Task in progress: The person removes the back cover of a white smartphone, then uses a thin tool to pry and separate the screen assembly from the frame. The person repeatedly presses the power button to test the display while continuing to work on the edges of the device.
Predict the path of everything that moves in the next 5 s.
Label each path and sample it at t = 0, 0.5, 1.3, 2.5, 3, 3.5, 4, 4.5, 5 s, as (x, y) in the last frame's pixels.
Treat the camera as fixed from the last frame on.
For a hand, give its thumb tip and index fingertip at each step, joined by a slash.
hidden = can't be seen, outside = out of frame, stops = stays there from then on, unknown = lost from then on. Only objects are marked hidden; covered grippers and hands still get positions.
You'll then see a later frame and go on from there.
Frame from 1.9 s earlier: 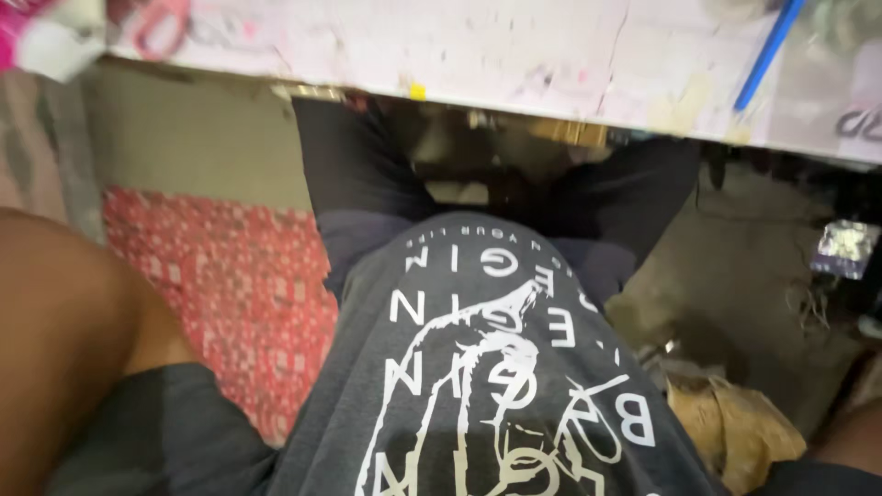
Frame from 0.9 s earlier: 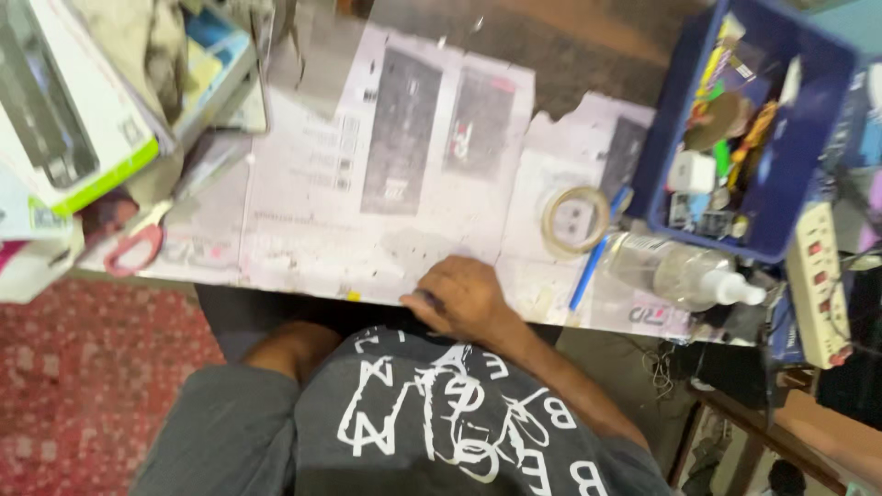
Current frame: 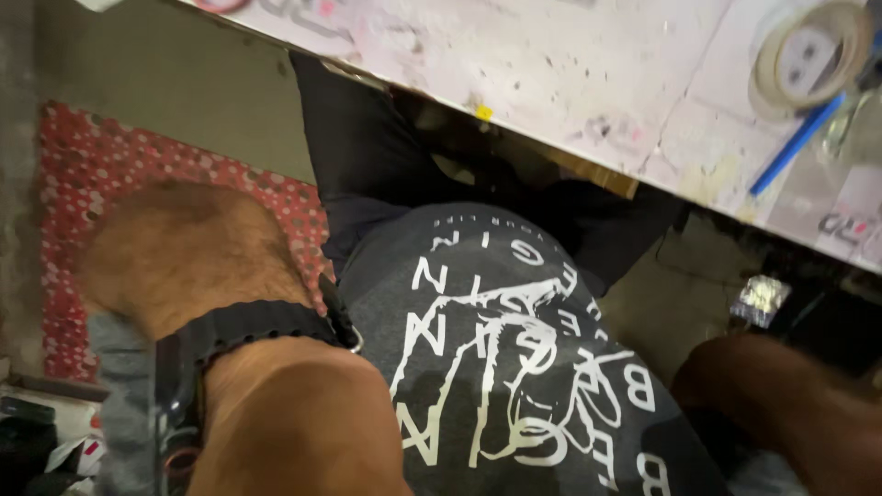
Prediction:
white smartphone: hidden hidden hidden (451, 107) (439, 96) (426, 85) hidden hidden hidden
black phone case: hidden hidden hidden (490, 100) (436, 90) (451, 79) (495, 82) (565, 88) (619, 30)
wooden drawer with metal handle: (448, 121) (448, 121) (452, 113) (383, 140) (355, 136) (358, 129) (371, 126) (362, 150) (376, 157)
left hand: (432, 332)/(427, 322) (423, 200)/(418, 197) (363, 98)/(364, 106) (404, 191)/(410, 197) (409, 195)/(415, 195) (417, 188)/(420, 187) (407, 184)/(418, 185) (398, 208)/(404, 201) (395, 209)/(400, 209)
right hand: (666, 240)/(682, 236) (661, 209)/(668, 200) (521, 236)/(531, 209) (484, 145)/(516, 74) (413, 141)/(451, 80) (429, 133)/(475, 71) (455, 157)/(467, 144) (583, 140)/(595, 124) (643, 105)/(662, 52)

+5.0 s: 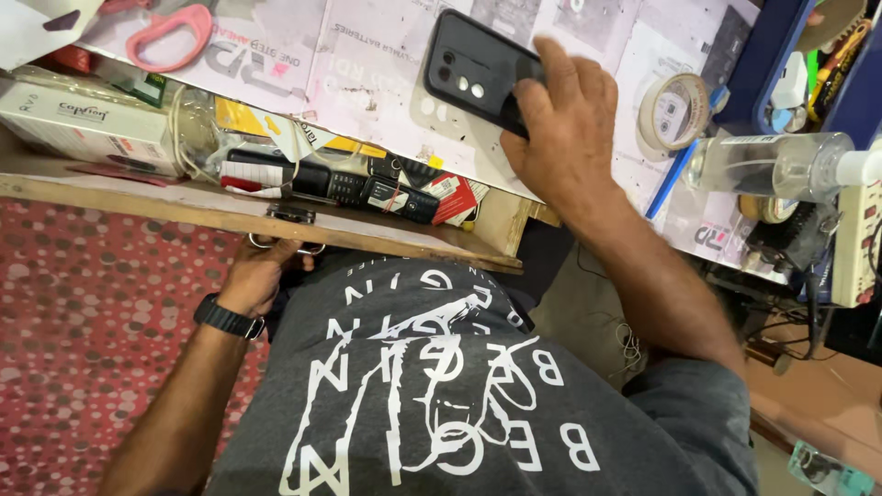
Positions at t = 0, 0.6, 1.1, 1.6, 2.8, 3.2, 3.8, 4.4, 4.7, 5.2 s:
white smartphone: hidden (496, 104) (496, 104) (501, 117) (629, 13) outside outside outside outside outside
black phone case: (493, 77) (585, 60) (305, 144) hidden hidden hidden hidden hidden hidden hidden
wooden drawer with metal handle: (276, 182) (276, 185) (255, 177) (300, 144) hidden hidden hidden hidden hidden hidden
left hand: (298, 235)/(304, 234) (299, 236)/(304, 233) (300, 235)/(299, 230) (311, 162)/(317, 168) outside outside outside outside outside outside
right hand: (515, 134)/(523, 91) (563, 94)/(591, 43) (442, 150)/(466, 112) (509, 159)/(523, 95) (573, 82)/(538, 35) (583, 65)/(549, 18) (580, 19)/outside (568, 15)/outside (561, 31)/outside (549, 65)/(502, 4)

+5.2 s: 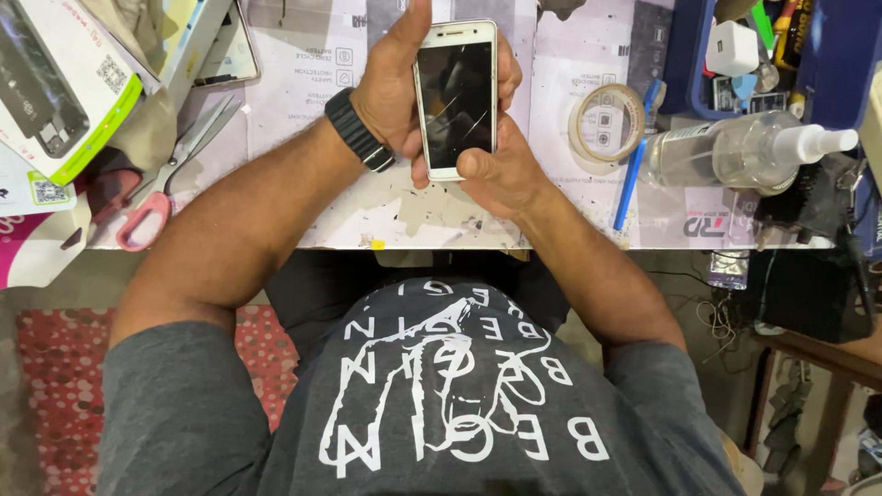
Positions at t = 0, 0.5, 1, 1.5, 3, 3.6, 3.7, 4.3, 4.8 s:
left hand: outside/(493, 84) (406, 12)/(496, 74) (411, 1)/(474, 63) (399, 3)/(480, 65) (411, 11)/(489, 64) (417, 14)/(496, 89) (414, 13)/(498, 92) (421, 9)/(500, 89) outside/(483, 56)
right hand: (469, 164)/(427, 116) (468, 173)/(415, 121) (545, 89)/(418, 104) (535, 97)/(418, 121) (537, 89)/(418, 117) (544, 95)/(425, 110) (543, 96)/(426, 108) (534, 87)/(453, 64) (479, 132)/(428, 101)

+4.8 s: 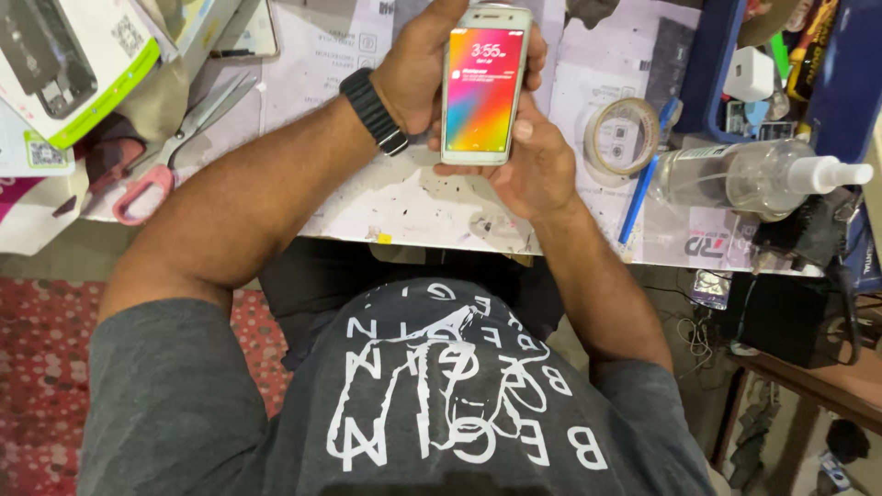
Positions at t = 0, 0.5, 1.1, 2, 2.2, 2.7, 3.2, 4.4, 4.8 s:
white smartphone: (485, 87) (488, 107) (488, 116) (483, 112) (480, 114) (476, 113) (478, 115) (481, 118) (494, 120)
left hand: outside/(530, 48) outside/(522, 67) (479, 49)/(511, 81) (481, 63)/(517, 70) (479, 64)/(508, 75) (470, 64)/(504, 75) (473, 69)/(509, 79) (471, 65)/(522, 74) (495, 61)/(539, 67)
right hand: (518, 126)/(466, 89) (511, 145)/(472, 91) (494, 168)/(479, 101) (554, 112)/(454, 122) (564, 113)/(455, 121) (570, 115)/(454, 117) (571, 119)/(452, 113) (558, 131)/(444, 117) (573, 133)/(458, 113)

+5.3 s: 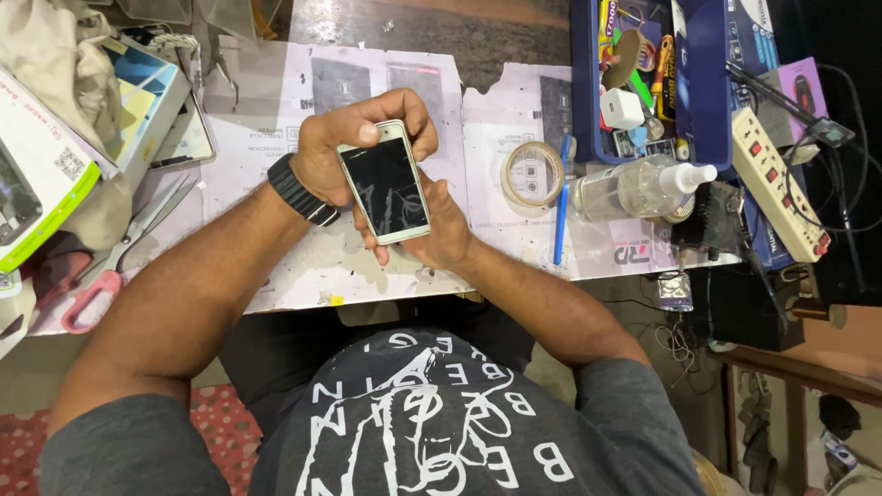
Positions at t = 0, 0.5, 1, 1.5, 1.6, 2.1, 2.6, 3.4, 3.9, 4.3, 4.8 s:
white smartphone: (384, 183) (384, 182) (390, 173) (430, 166) (423, 161) (435, 168) (439, 175) (436, 175) (432, 180) (436, 174) (435, 172)
left hand: (365, 131)/(407, 133) (366, 127)/(408, 130) (355, 100)/(424, 116) (399, 122)/(421, 110) (410, 119)/(419, 112) (426, 143)/(422, 114) (428, 160)/(422, 130) (426, 169)/(410, 132) (420, 166)/(394, 134) (416, 162)/(405, 143) (427, 205)/(431, 165)
right hand: (454, 180)/(362, 184) (453, 178)/(362, 181) (470, 157)/(370, 169) (490, 164)/(395, 155) (463, 180)/(390, 159) (451, 185)/(416, 161) (444, 196)/(414, 146) (450, 194)/(412, 153) (447, 191)/(410, 156) (456, 160)/(410, 161) (464, 151)/(423, 153)

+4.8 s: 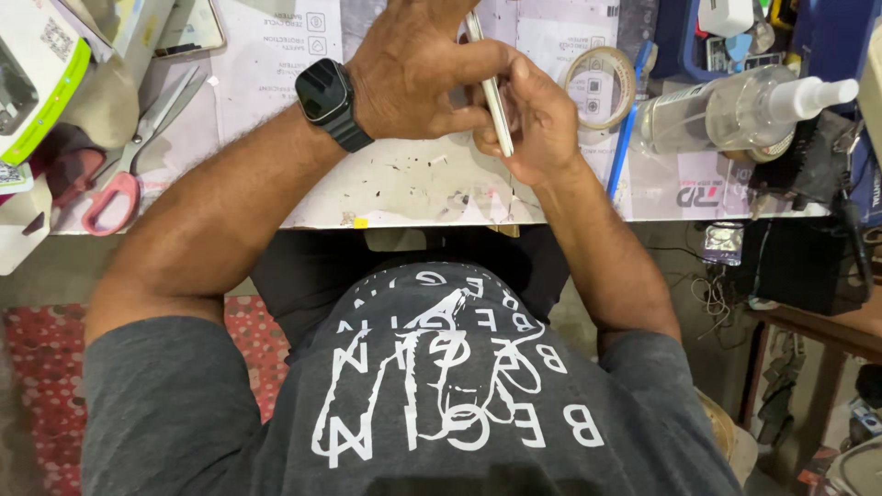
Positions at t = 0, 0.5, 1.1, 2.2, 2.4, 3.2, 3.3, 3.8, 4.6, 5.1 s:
white smartphone: (489, 85) (504, 91) (504, 102) (484, 8) (494, 9) (520, 41) (501, 42) (494, 47) (477, 63) (440, 25)
white phone back cover: hidden hidden hidden hidden hidden (506, 39) (484, 40) (426, 56) (278, 36) (278, 36)
left hand: (474, 126)/(486, 76) (491, 151)/(502, 128) (491, 151)/(486, 135) (499, 150)/(494, 139) (502, 147)/(494, 142) (502, 89)/(469, 24) (472, 35)/outside outside/(395, 10) (458, 37)/(442, 17) outside
right hand: (528, 60)/(476, 60) (531, 57)/(490, 31) (517, 79)/(493, 57) (512, 54)/(480, 33) (516, 56)/(486, 16) (533, 68)/(499, 4) (512, 69)/(484, 2) (540, 53)/(465, 25) (474, 82)/outside (477, 45)/outside

